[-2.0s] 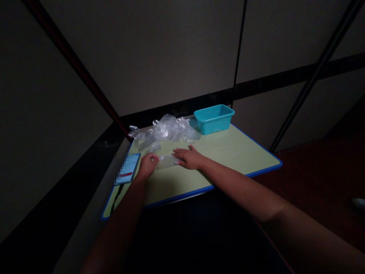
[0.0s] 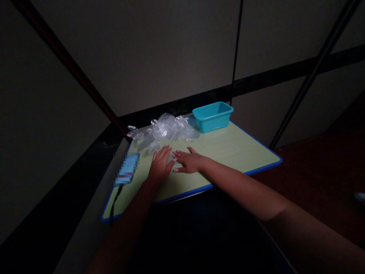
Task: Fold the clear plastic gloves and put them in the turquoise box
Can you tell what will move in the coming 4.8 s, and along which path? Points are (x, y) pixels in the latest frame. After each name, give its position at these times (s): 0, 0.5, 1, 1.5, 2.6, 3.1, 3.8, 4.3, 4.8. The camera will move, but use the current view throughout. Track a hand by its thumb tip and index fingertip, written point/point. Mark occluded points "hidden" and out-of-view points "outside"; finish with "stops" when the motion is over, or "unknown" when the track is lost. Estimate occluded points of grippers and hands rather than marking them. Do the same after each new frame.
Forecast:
left hand: (172, 159)/(172, 149) (179, 162)/(175, 152) (169, 162)/(166, 155) (169, 162)/(166, 154) unknown
right hand: (175, 172)/(171, 157) (177, 171)/(170, 157) (175, 172)/(171, 157) (176, 174)/(169, 160) (177, 161)/(178, 150) (180, 158)/(176, 150) (181, 161)/(177, 150) (184, 157)/(181, 149) (183, 156)/(180, 147)

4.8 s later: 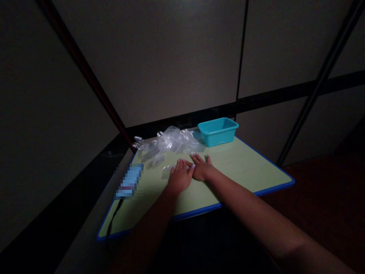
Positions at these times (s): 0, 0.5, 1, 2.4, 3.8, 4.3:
left hand: (192, 167)/(186, 162) (191, 166)/(185, 162) (190, 167)/(180, 162) (187, 168)/(183, 156) (182, 167)/(176, 161) (176, 167)/(167, 162)

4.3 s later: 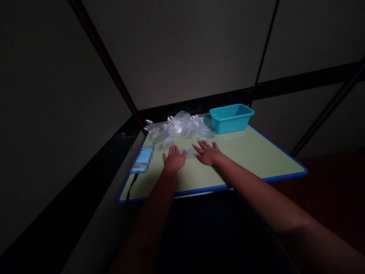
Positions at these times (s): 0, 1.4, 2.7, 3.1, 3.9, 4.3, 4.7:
left hand: (185, 150)/(176, 145) (188, 153)/(180, 146) (197, 152)/(190, 146) (194, 152)/(185, 146) (197, 153)/(193, 144) (193, 152)/(191, 146) (184, 153)/(177, 146)

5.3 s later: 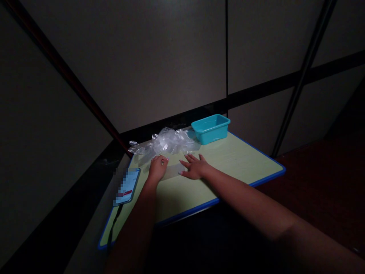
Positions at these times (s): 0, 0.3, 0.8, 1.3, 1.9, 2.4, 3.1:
folded clear plastic glove: (173, 170) (174, 170) (171, 170) (174, 170) (174, 170) (175, 171) (181, 166)
left hand: (167, 159)/(168, 161) (165, 163)/(164, 165) (150, 154)/(162, 158) (151, 155)/(165, 161) (153, 155)/(164, 161) (155, 156)/(164, 162) (187, 174)/(180, 158)
right hand: (179, 173)/(180, 160) (184, 161)/(186, 159) (183, 159)/(187, 159) (181, 163)/(185, 161) (181, 161)/(184, 160) (180, 164)/(180, 161) (183, 158)/(183, 156)

